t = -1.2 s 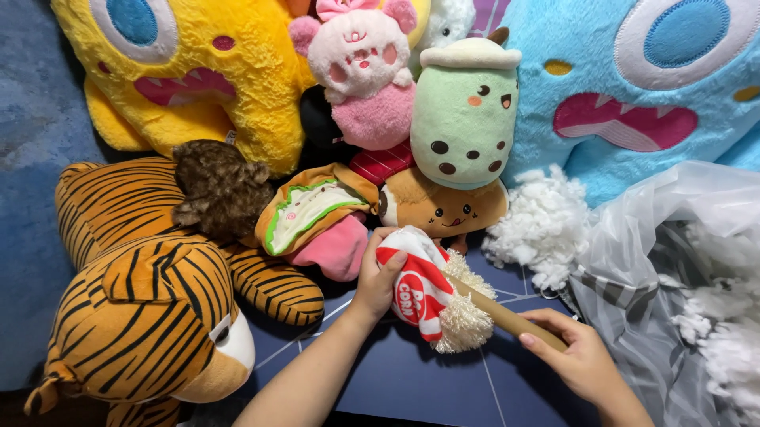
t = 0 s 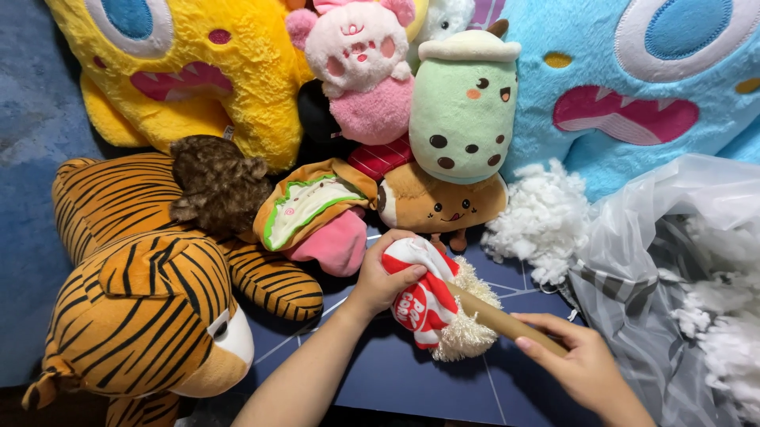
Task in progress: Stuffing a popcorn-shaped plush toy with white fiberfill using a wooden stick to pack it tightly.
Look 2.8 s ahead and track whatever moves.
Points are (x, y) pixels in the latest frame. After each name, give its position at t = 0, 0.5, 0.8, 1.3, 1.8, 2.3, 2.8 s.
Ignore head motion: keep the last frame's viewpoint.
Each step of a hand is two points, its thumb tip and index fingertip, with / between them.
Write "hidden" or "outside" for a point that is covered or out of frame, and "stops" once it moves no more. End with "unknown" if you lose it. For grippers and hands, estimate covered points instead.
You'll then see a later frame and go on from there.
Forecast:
wooden stick: (499, 321) (512, 298) (520, 305) (505, 334) (483, 324) (490, 326) (473, 326)
left hand: (423, 268)/(414, 243) (428, 278)/(420, 243) (425, 282)/(419, 241) (422, 290)/(424, 248) (425, 263)/(414, 242) (407, 252)/(415, 230) (411, 249)/(415, 242)
right hand: (522, 343)/(515, 321) (557, 328)/(544, 307) (567, 335)/(552, 316) (532, 334)/(511, 349) (487, 339)/(491, 316) (509, 331)/(493, 329) (476, 335)/(476, 311)

